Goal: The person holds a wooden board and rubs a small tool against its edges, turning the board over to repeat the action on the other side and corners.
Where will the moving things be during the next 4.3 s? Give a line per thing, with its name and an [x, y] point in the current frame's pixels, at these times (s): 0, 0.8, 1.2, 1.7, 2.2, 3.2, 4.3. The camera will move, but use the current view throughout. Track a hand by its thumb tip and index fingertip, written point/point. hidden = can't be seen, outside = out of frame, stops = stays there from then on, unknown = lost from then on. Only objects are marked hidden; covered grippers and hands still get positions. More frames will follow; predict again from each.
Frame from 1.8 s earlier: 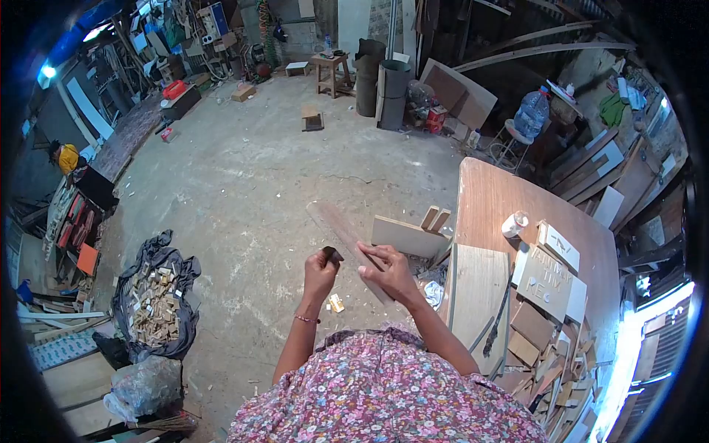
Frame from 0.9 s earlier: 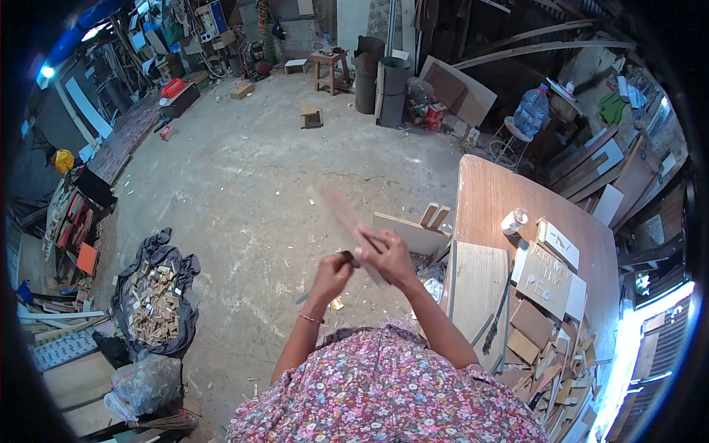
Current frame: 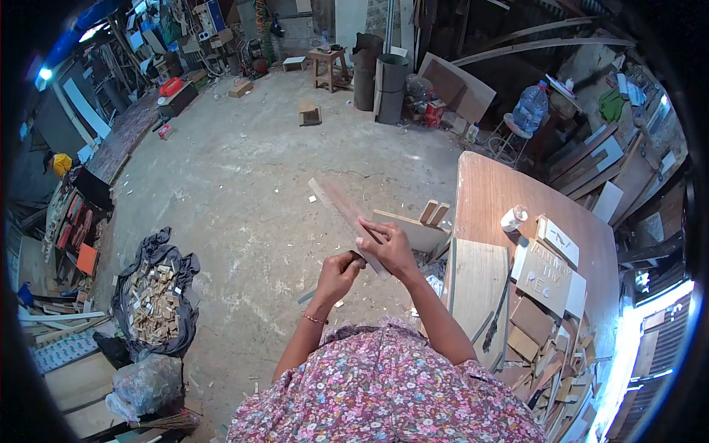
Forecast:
rectangular wooden sanding board: [349, 224] [350, 224] [372, 226] [359, 225] [366, 218] [373, 219] [363, 251]
thin dark gray strip: [328, 278] [327, 276] [337, 260] [339, 255] [343, 262] [337, 282] [317, 249]
left hand: [356, 262]/[359, 267] [356, 263]/[360, 264] [340, 238]/[342, 230] [347, 240]/[350, 232] [354, 247]/[356, 245] [355, 261]/[359, 251] [320, 236]/[329, 248]
right hand: [358, 244]/[363, 220] [358, 247]/[362, 223] [378, 251]/[384, 220] [358, 251]/[369, 222] [371, 241]/[382, 211] [372, 242]/[385, 217] [371, 265]/[366, 243]

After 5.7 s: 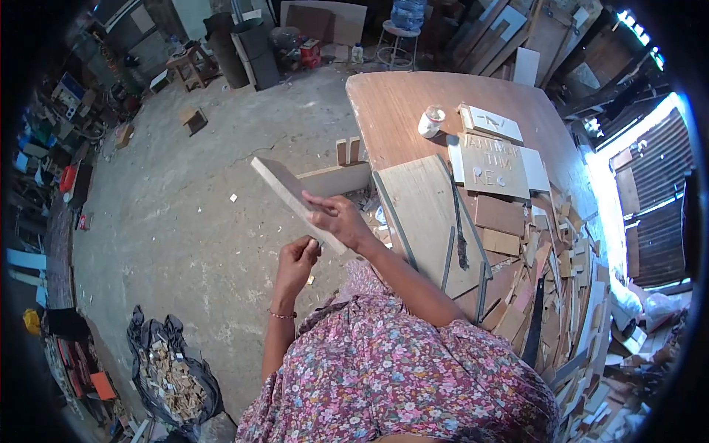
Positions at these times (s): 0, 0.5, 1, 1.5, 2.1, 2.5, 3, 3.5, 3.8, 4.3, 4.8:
rectangular wooden sanding board: [297, 204] [392, 152] [490, 189] [494, 202] [485, 201] [441, 159] [272, 176] [240, 253] [255, 281] [240, 290] [242, 286]
thin dark gray strip: [310, 248] [375, 220] [433, 197] [442, 204] stops
thin dark gray strip: [448, 258] [448, 258] [448, 258] [448, 258] [445, 242] [414, 185] [270, 223] [245, 316] [246, 313] [244, 335] [257, 341]
left hand: [316, 241]/[317, 256] [394, 203]/[390, 215] [458, 192]/[452, 195] [462, 216]/[459, 210] [450, 230]/[441, 228] [417, 167]/[419, 172] [279, 207]/[276, 206] [255, 282]/[261, 276] [251, 291]/[255, 282] [251, 300]/[257, 292] [276, 312]/[282, 301]
right hand: [309, 221]/[306, 197] [396, 165]/[402, 156] [492, 196]/[492, 193] [495, 211]/[493, 206] [488, 210]/[485, 205] [454, 176]/[440, 166] [288, 206]/[287, 172] [255, 267]/[242, 240] [274, 297]/[255, 268] [265, 304]/[245, 274] [263, 302]/[246, 273]

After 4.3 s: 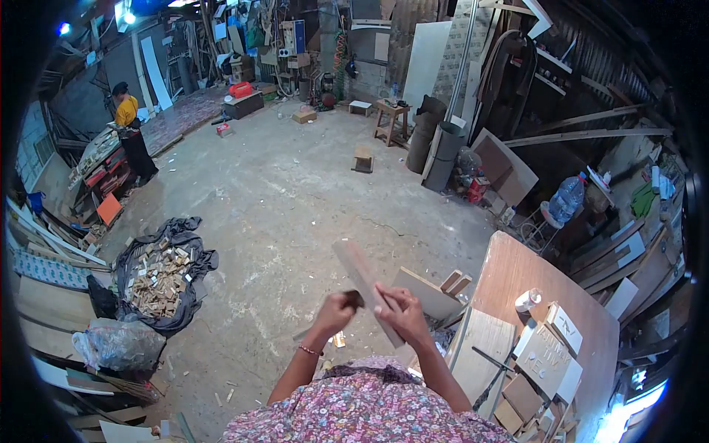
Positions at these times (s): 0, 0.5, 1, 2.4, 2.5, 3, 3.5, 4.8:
thin dark gray strip: [329, 317] [334, 328] [328, 332] [332, 311] [331, 316] [329, 331] [335, 330] [335, 310]
left hand: [355, 304]/[363, 303] [363, 324]/[373, 323] [356, 325]/[365, 322] [349, 309]/[356, 311] [351, 312]/[357, 313] [358, 319]/[364, 320] [364, 315]/[367, 318] [348, 307]/[353, 303]
right hand: [376, 311]/[380, 286] [375, 309]/[378, 286] [366, 312]/[371, 287] [369, 320]/[374, 297] [367, 321]/[373, 296] [369, 315]/[372, 292] [377, 305]/[375, 289] [361, 316]/[371, 291]

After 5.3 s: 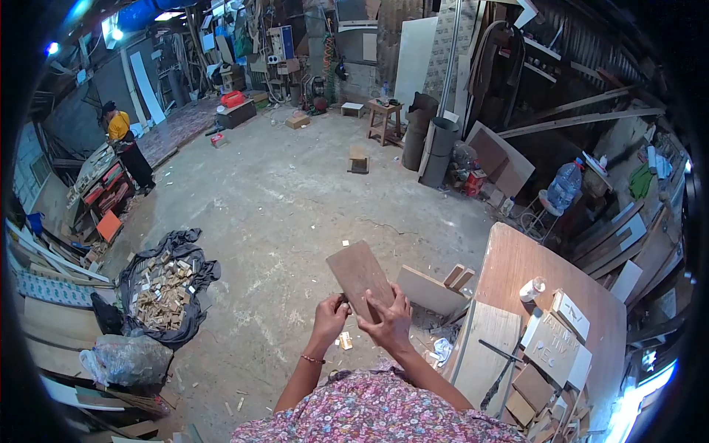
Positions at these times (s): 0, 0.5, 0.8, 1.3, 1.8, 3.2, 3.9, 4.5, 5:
rectangular wooden sanding board: [362, 282] [373, 270] [363, 280] [376, 273] [377, 278] [370, 288] [376, 287] [383, 274] [379, 282]
thin dark gray strip: [333, 310] [343, 319] [337, 313] [345, 321] [341, 329] [335, 322] [339, 320] [353, 329] [352, 330]
left hand: [347, 304]/[352, 299] [353, 306]/[357, 299] [349, 302]/[353, 297] [355, 305]/[358, 302] [352, 298]/[355, 284] [351, 307]/[351, 303] [358, 307]/[360, 302] [374, 316]/[375, 313] [372, 311]/[374, 313]
right hand: [361, 321]/[368, 294] [365, 305]/[375, 280] [362, 318]/[370, 291] [369, 299]/[380, 272] [372, 306]/[384, 279] [378, 299]/[378, 284] [385, 294]/[381, 286] [388, 282]/[390, 272] [387, 293]/[388, 277]

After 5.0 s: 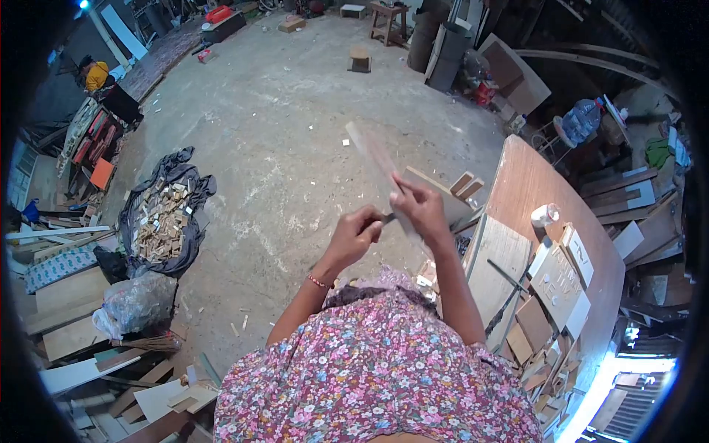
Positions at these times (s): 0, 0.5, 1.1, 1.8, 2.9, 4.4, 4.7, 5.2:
rectangular wooden sanding board: [383, 183] [376, 172] [390, 180] [353, 187] [377, 172] [378, 174] [367, 182] [373, 187]
thin dark gray strip: [351, 241] [355, 239] [360, 254] [343, 263] [357, 253] [359, 253] [351, 259] [350, 258]
left hand: [375, 218]/[377, 221] [380, 221]/[383, 223] [367, 216]/[376, 224] [357, 233]/[366, 227] [362, 242]/[364, 224] [367, 233]/[371, 219] [363, 230]/[367, 215] [359, 231]/[362, 214]
right hand: [394, 196]/[395, 177] [388, 186]/[385, 171] [418, 193]/[384, 182] [360, 228]/[363, 188] [370, 206]/[385, 171] [373, 213]/[388, 177] [365, 222]/[379, 185] [368, 217]/[384, 183]

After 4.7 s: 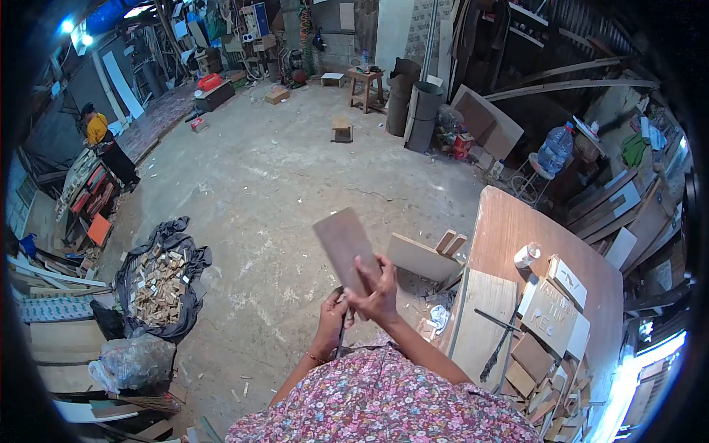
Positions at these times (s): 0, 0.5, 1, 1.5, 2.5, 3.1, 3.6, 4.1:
rectangular wooden sanding board: [349, 257] [354, 261] [366, 249] [368, 246] [346, 259] [363, 246] [347, 262] [350, 260]
thin dark gray strip: [341, 324] [340, 324] [349, 313] [354, 312] [338, 315] [348, 316] [340, 307] [341, 304]
left hand: [349, 299]/[353, 286] [346, 299]/[348, 285] [352, 306]/[356, 290] [356, 311]/[360, 295] [345, 299]/[353, 300] [348, 304]/[355, 293] [345, 297]/[344, 299] [346, 297]/[348, 298]
right hand: [350, 291]/[359, 259] [352, 287]/[363, 257] [360, 272]/[371, 248] [369, 262]/[381, 241] [349, 295]/[356, 262] [359, 277]/[369, 246] [349, 299]/[353, 268] [350, 294]/[357, 264]

